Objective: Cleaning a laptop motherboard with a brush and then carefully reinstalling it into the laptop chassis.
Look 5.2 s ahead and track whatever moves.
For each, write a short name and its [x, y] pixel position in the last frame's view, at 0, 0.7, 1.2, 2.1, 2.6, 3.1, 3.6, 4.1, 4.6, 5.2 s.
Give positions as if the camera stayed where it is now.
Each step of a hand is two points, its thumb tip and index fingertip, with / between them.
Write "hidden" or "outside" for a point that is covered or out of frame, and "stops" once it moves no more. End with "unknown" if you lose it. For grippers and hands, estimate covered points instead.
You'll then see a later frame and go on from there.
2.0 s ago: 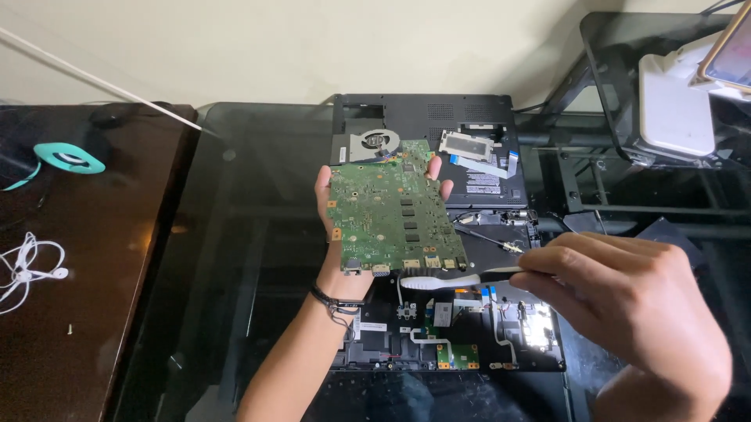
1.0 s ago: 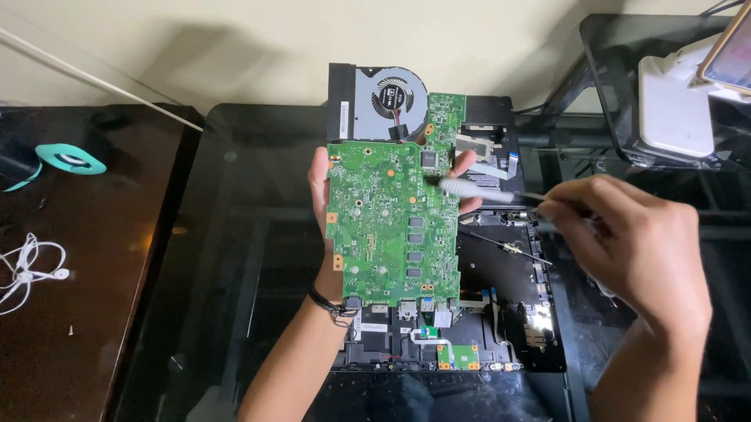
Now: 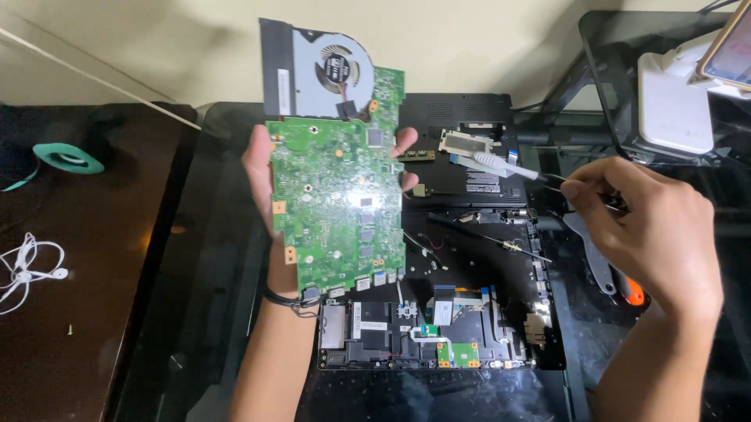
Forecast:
green laptop motherboard with fan: [334, 164] [388, 179] [446, 206] [454, 175] [460, 178] [471, 207] [465, 204] [450, 182] [425, 182] [381, 155]
white and gray toothbrush: [546, 178] [563, 141] [532, 134] [577, 121] [588, 119] [576, 143] [571, 141] [571, 133] [542, 139] [530, 192]
thin white antenna wire: hidden [412, 243] [412, 243] [412, 243] [394, 248] [373, 218] [368, 221] [403, 245] stops
black cable with white connector: hidden hidden hidden hidden hidden [322, 187] [328, 202] [327, 200] [327, 198] [296, 190]
left hand: [256, 131]/[365, 93] [397, 203]/[412, 117] [479, 256]/[496, 192] [343, 165]/[335, 127] [388, 235]/[387, 231] [353, 198]/[356, 198] [356, 203]/[357, 204] [366, 190]/[364, 152] [345, 173]/[360, 157] [308, 169]/[327, 158]
right hand: [572, 185]/[579, 185] [552, 163]/[560, 180] [517, 161]/[492, 182] [544, 176]/[527, 155] [553, 174]/[536, 158] [555, 193]/[536, 176] [552, 189]/[534, 172] [543, 181]/[529, 164] [515, 172]/[504, 171] [495, 232]/[499, 235]

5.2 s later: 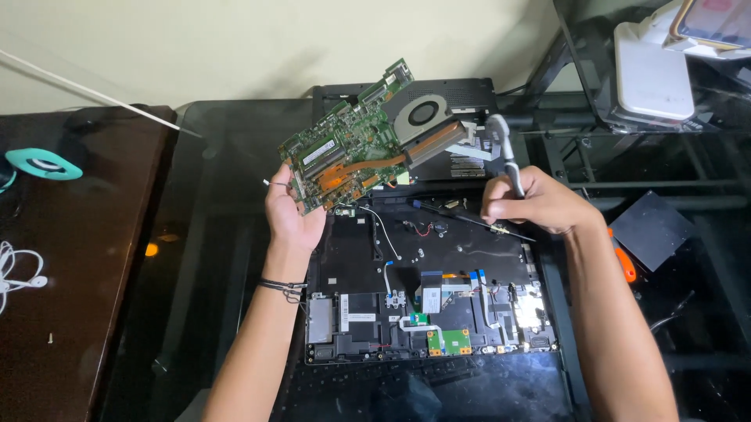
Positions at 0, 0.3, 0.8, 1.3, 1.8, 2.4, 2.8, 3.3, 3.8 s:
green laptop motherboard with fan: [361, 143] [350, 137] [346, 134] [346, 137] [342, 135] [351, 143] [351, 146] [346, 142] [352, 145]
white and gray toothbrush: [512, 170] [493, 179] [426, 226] [424, 231] [494, 165] [515, 138] [512, 136] [495, 146] [587, 117]
blue-capped precision screwdriver: [472, 220] [472, 220] [433, 210] [447, 196] [463, 179] [485, 140] [497, 144] [474, 150] [499, 128]
left hand: [288, 161]/[307, 149] [283, 161]/[297, 151] [278, 166]/[290, 156] stops
right hand: [479, 213]/[483, 217] [469, 191]/[482, 213] [441, 238]/[441, 213] [444, 236]/[440, 224] [481, 191]/[481, 187] [490, 157]/[493, 138] [502, 159]/[511, 143] [487, 157]/[484, 153] [534, 130]/[517, 126]

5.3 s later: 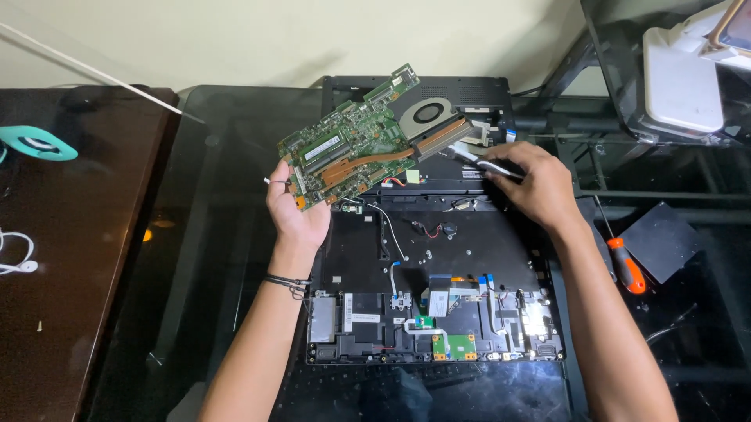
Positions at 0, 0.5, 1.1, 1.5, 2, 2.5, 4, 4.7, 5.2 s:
green laptop motherboard with fan: [366, 143] [393, 163] [411, 168] [426, 167] [457, 150] [469, 152] [478, 198] [485, 207] [487, 208]
white and gray toothbrush: [495, 168] [527, 121] [515, 123] [530, 123] [575, 107] [577, 111] [576, 131] [573, 138] [574, 139]
thin white antenna wire: [387, 222] [387, 222] [387, 222] [387, 222] [387, 222] [387, 222] [387, 222] [391, 245] [386, 219]
black cable with white connector: [277, 181] [291, 177] [314, 174] [368, 275] stops
left hand: [286, 156]/[300, 146] [302, 149]/[317, 139] [311, 150]/[336, 137] [289, 149]/[346, 130] [460, 247]/[462, 251] [433, 240]/[433, 227] [383, 188]/[367, 194] [377, 231]/[375, 242] [376, 258]/[381, 253]
right hand: [487, 174]/[488, 159] [516, 131]/[486, 138] [490, 154]/[473, 143] [504, 153]/[492, 142] [545, 143]/[527, 131] [550, 144]/[534, 133] [559, 169]/[542, 160] [561, 175]/[547, 167] [563, 179]/[549, 166]

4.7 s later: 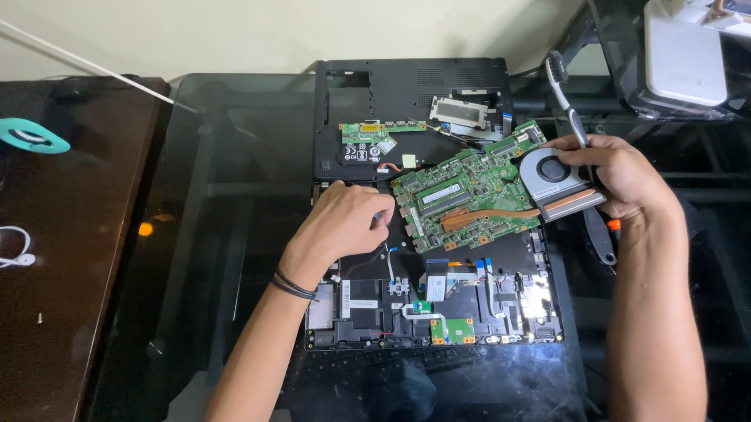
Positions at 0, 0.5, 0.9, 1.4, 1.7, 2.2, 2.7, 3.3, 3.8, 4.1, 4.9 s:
green laptop motherboard with fan: [483, 191] [485, 192] [481, 190] [456, 156] [436, 104] [410, 115] [402, 132] [435, 192] [464, 186] [493, 197] [441, 205]
white and gray toothbrush: [573, 117] [574, 119] [570, 120] [562, 111] [531, 110] [501, 127] [519, 119] [541, 113] [587, 102] [608, 100] [536, 126]
thin white antenna wire: [385, 229] [379, 202] [380, 203] [390, 220] [390, 220] [390, 220] [390, 220] [387, 222] [386, 223] [385, 224] [366, 193]
left hand: [374, 217]/[372, 228] [373, 245]/[378, 239] [378, 242]/[384, 251] [347, 143]/[327, 172] [334, 136]/[347, 157] [380, 154]/[387, 159] [360, 148]/[354, 160] [385, 189]/[385, 198] [355, 168]/[377, 182] [376, 219]/[387, 216] [335, 190]/[334, 193]
right hand: [561, 156]/[546, 149] [563, 160]/[548, 148] [562, 161]/[543, 147] [544, 150]/[532, 138] [508, 155]/[503, 135] [468, 179]/[473, 160] [508, 137]/[482, 153] [512, 133]/[505, 150] [556, 142]/[558, 147] [579, 140]/[576, 138] [519, 166]/[522, 164]

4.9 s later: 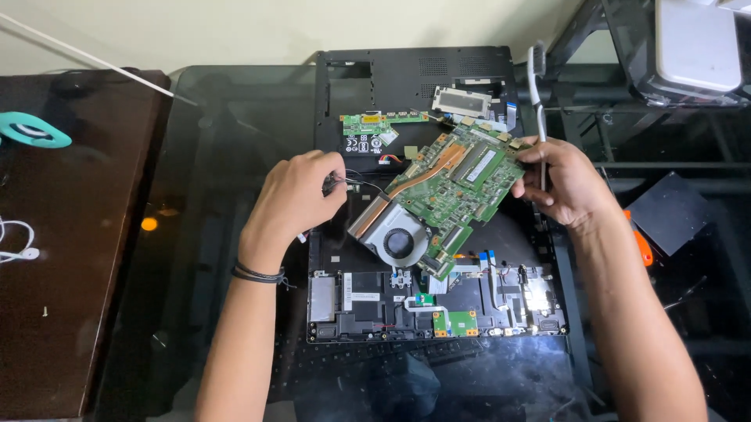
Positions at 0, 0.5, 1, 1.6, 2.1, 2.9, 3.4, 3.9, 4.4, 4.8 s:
green laptop motherboard with fan: [444, 197] [410, 202] [419, 231] [416, 232] [418, 232] [416, 224] stops
white and gray toothbrush: [541, 115] [496, 143] [487, 199] [481, 201] [478, 180] [472, 176] [476, 187] [474, 181] stops
thin white antenna wire: [366, 184] [350, 180] [371, 186] [371, 185] [371, 186] hidden hidden hidden hidden hidden
left hand: [336, 182]/[335, 186] [333, 179]/[334, 187] [348, 198]/[347, 205] [370, 278]/[347, 200] [362, 229]/[351, 196] [359, 214]/[351, 187] [361, 249]/[350, 190] [360, 256]/[358, 189] [379, 247]/[356, 198] [379, 248]/[353, 206]
right hand: [523, 156]/[526, 154] [489, 189]/[484, 184] [492, 222]/[524, 246] [489, 227]/[505, 241] [489, 211]/[501, 220] [479, 207]/[487, 183] [492, 213]/[498, 204] [495, 205]/[494, 197] [497, 204]/[495, 193] [495, 202]/[496, 191]

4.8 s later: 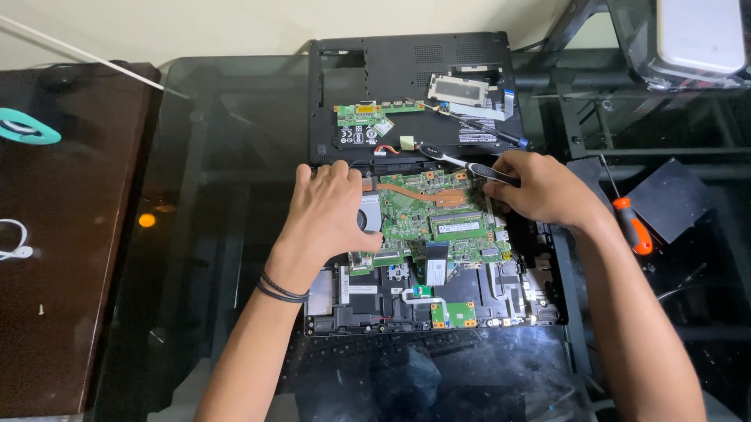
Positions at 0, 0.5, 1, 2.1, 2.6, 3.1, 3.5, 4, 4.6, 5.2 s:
green laptop motherboard with fan: [417, 218] [416, 220] [416, 221] [414, 226] [415, 231] [414, 232] [408, 230] [412, 231] [410, 232] [440, 188]
white and gray toothbrush: [472, 166] [472, 171] [473, 166] [474, 182] [474, 178] [392, 160] [445, 151] [457, 161] [457, 161] hidden
left hand: [375, 241]/[349, 199] [374, 242]/[351, 194] [374, 242]/[353, 195] [373, 239]/[354, 185] [365, 204]/[363, 189] [360, 201]/[359, 187] [345, 180]/[346, 174] [353, 188]/[350, 157] [322, 171]/[324, 183] [384, 200]/[384, 200]
right hand: [492, 192]/[493, 181] [489, 199]/[490, 191] [491, 195]/[493, 187] [486, 206]/[501, 196] [478, 211]/[492, 200] [405, 183]/[412, 177] [466, 162]/[469, 154] [393, 226]/[408, 188] [391, 203]/[412, 186] [439, 143]/[452, 139]

